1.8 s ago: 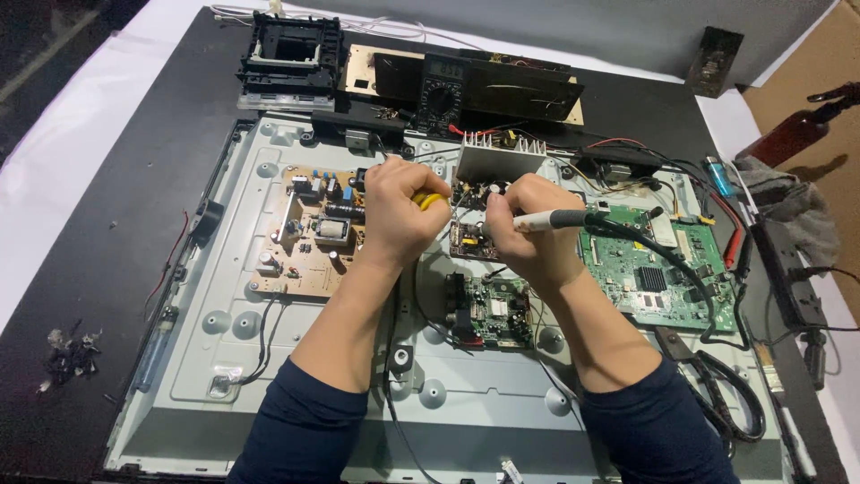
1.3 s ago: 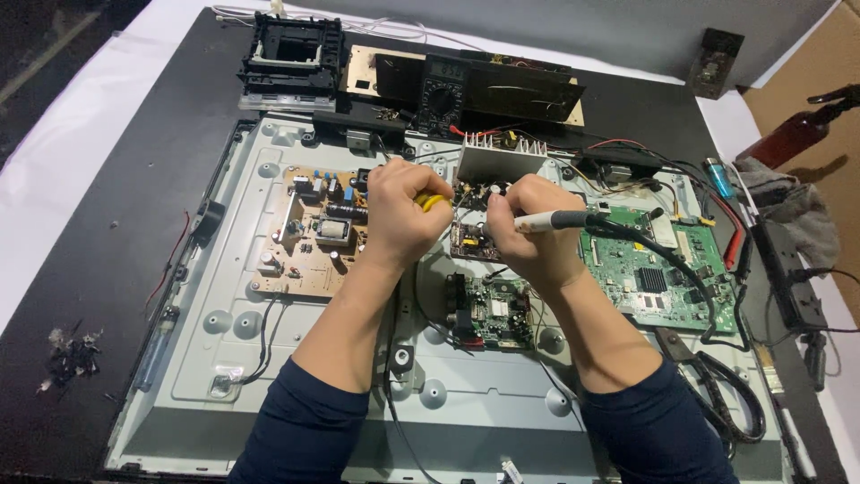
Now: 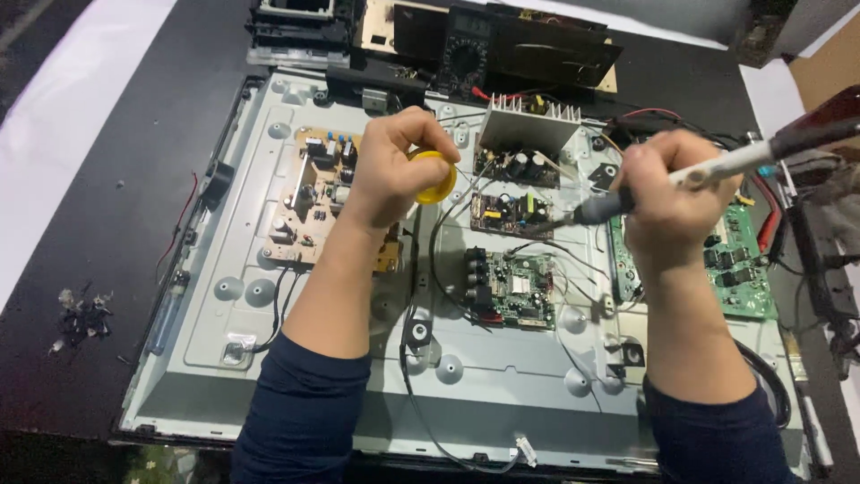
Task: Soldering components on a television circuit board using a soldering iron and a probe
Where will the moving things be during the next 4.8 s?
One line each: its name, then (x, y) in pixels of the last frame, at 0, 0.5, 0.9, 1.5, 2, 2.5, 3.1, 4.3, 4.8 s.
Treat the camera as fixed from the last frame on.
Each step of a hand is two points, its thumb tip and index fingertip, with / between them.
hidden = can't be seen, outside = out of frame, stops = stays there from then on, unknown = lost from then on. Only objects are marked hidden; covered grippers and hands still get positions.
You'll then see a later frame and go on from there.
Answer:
white and gray soldering iron: (699, 175) (644, 233) (640, 232) (660, 235) (646, 243) stops
yellow solder wire spool: (431, 176) (454, 203) (456, 207) (455, 204) (461, 207) (465, 208) (463, 209) (470, 218) (471, 219)
left hand: (442, 170)/(455, 166) (465, 199)/(479, 199) (465, 203)/(480, 202) (466, 200)/(481, 198) (469, 201)/(484, 200) (473, 203)/(488, 202) (471, 203)/(488, 201) (475, 212)/(496, 212) (476, 213)/(498, 215)
right hand: (631, 151)/(635, 184) (588, 205)/(594, 235) (583, 206)/(586, 232) (606, 207)/(604, 236) (593, 213)/(595, 240) (588, 214)/(587, 241) (593, 217)/(590, 242) (600, 221)/(588, 248) (597, 220)/(588, 250)

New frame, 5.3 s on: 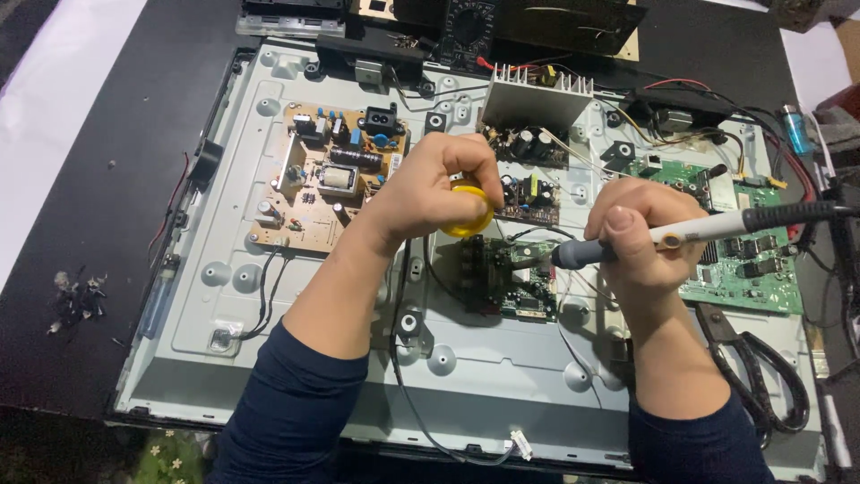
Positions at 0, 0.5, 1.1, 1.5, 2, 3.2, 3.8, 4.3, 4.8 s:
white and gray soldering iron: (669, 237) (662, 241) (663, 239) (688, 227) (697, 209) (669, 243) (625, 257) stops
yellow solder wire spool: (466, 210) (472, 217) (475, 219) (456, 159) (519, 204) (436, 380) (452, 372) stops
left hand: (475, 206)/(495, 207) (478, 213)/(500, 213) (482, 218)/(503, 219) (467, 141)/(477, 123) (524, 191)/(527, 158) (441, 373)/(456, 369) (460, 362)/(476, 354) (464, 357)/(477, 350) (465, 353)/(476, 354)
right hand: (612, 211)/(610, 243) (598, 218)/(598, 245) (597, 219)/(596, 246) (640, 185)/(613, 216) (638, 191)/(613, 160) (624, 236)/(588, 236) (575, 254)/(560, 253) stops

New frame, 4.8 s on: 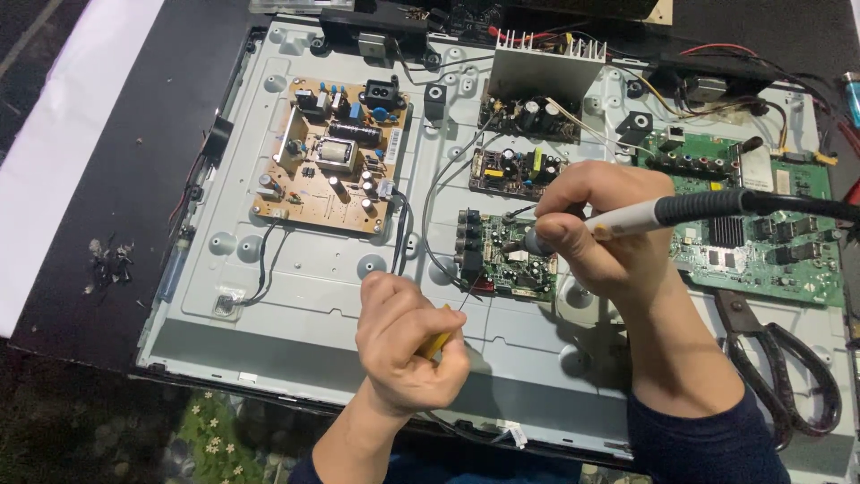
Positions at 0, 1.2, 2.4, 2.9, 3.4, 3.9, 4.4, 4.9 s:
white and gray soldering iron: (605, 225) (618, 224) (615, 223) (616, 228) (619, 225) (632, 216) (630, 199) (653, 200)
yellow solder wire spool: (434, 337) (441, 360) (451, 359) (430, 360) (430, 357) (436, 355) stops
left hand: (447, 322)/(455, 322) (448, 360)/(463, 353) (454, 359)/(468, 353) (434, 361)/(449, 353) (437, 362)/(451, 351) (439, 354)/(456, 348) (439, 355)/(458, 350) (442, 358)/(463, 354)
right hand: (547, 220)/(544, 221) (558, 221)/(551, 232) (553, 224)/(549, 233) (553, 228)/(549, 235) (556, 225)/(548, 235) (574, 215)/(562, 226) (575, 197)/(566, 213) (596, 195)/(580, 213)

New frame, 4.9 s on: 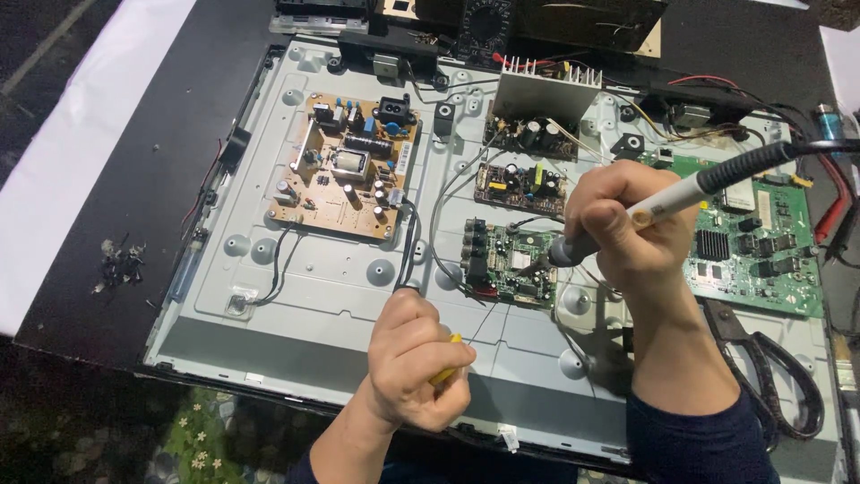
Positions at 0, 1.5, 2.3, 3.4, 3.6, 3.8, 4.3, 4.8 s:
white and gray soldering iron: (645, 212) (636, 222) (618, 224) (613, 222) (613, 222) (613, 222) (637, 218) (655, 220)
yellow solder wire spool: (447, 359) (449, 359) (452, 355) (454, 356) (454, 356) (454, 356) (438, 351) (475, 348)
left hand: (448, 359)/(468, 354) (451, 354)/(471, 354) (451, 353)/(472, 349) (451, 354)/(472, 352) (451, 355)/(471, 352) (453, 353)/(473, 353) (447, 351)/(460, 344) (484, 341)/(495, 332)
right hand: (594, 206)/(579, 224) (583, 222)/(575, 233) (563, 226)/(560, 238) (541, 226)/(558, 234) (541, 225)/(556, 234) (541, 225)/(557, 234) (568, 215)/(580, 227) (579, 213)/(598, 226)

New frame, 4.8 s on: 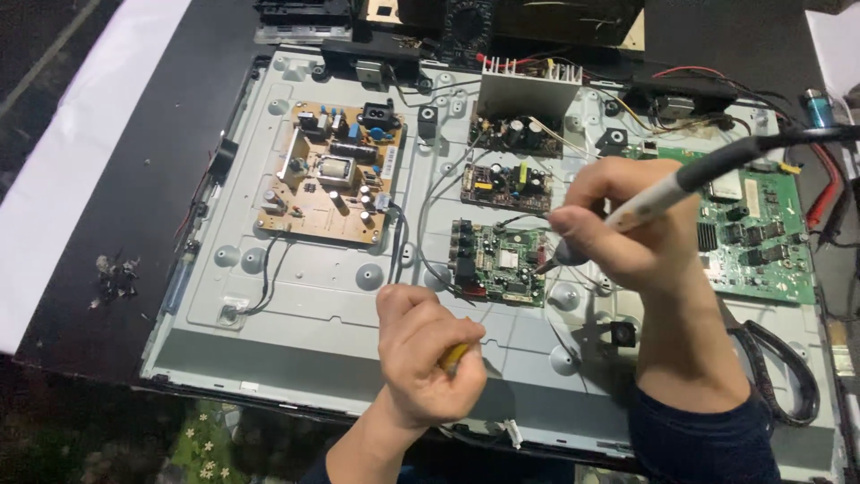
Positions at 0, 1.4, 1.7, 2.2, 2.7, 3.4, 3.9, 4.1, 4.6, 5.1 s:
white and gray soldering iron: (626, 216) (584, 220) (598, 220) (600, 222) (581, 219) (584, 213) (585, 210) (584, 211) (605, 208) (589, 208)
yellow solder wire spool: (456, 351) (452, 341) (454, 342) (481, 349) (491, 361) (496, 368) (498, 365) (499, 363) (498, 360) (492, 355)
left hand: (465, 344)/(475, 335) (459, 336)/(471, 326) (463, 334)/(473, 327) (487, 353)/(500, 348) (502, 372)/(512, 367) (502, 384)/(515, 378) (509, 388)/(517, 377) (512, 387)/(520, 376) (510, 379)/(526, 371) (500, 354)/(513, 357)
right hand: (552, 213)/(573, 225) (511, 221)/(537, 233) (522, 217)/(546, 228) (524, 218)/(548, 227) (511, 214)/(538, 226) (512, 214)/(538, 224) (516, 211)/(541, 220) (514, 210)/(541, 221) (528, 206)/(556, 220) (520, 209)/(546, 220)

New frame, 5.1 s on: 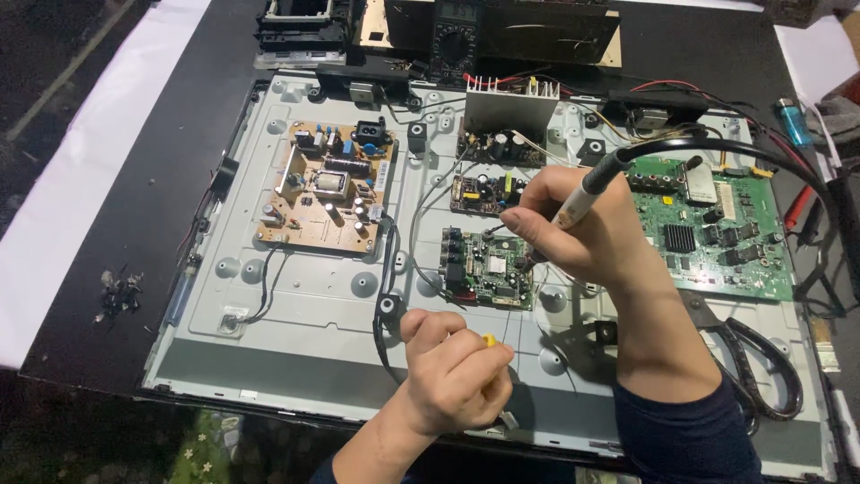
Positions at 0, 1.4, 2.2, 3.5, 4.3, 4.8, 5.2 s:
yellow solder wire spool: (484, 354) (474, 364) (468, 361) stops
left hand: (491, 352)/(504, 355) (479, 360)/(491, 353) (477, 351)/(484, 349) stops
right hand: (506, 215)/(531, 225) (505, 216)/(528, 222) (505, 223)/(527, 229) (494, 224)/(520, 230) stops

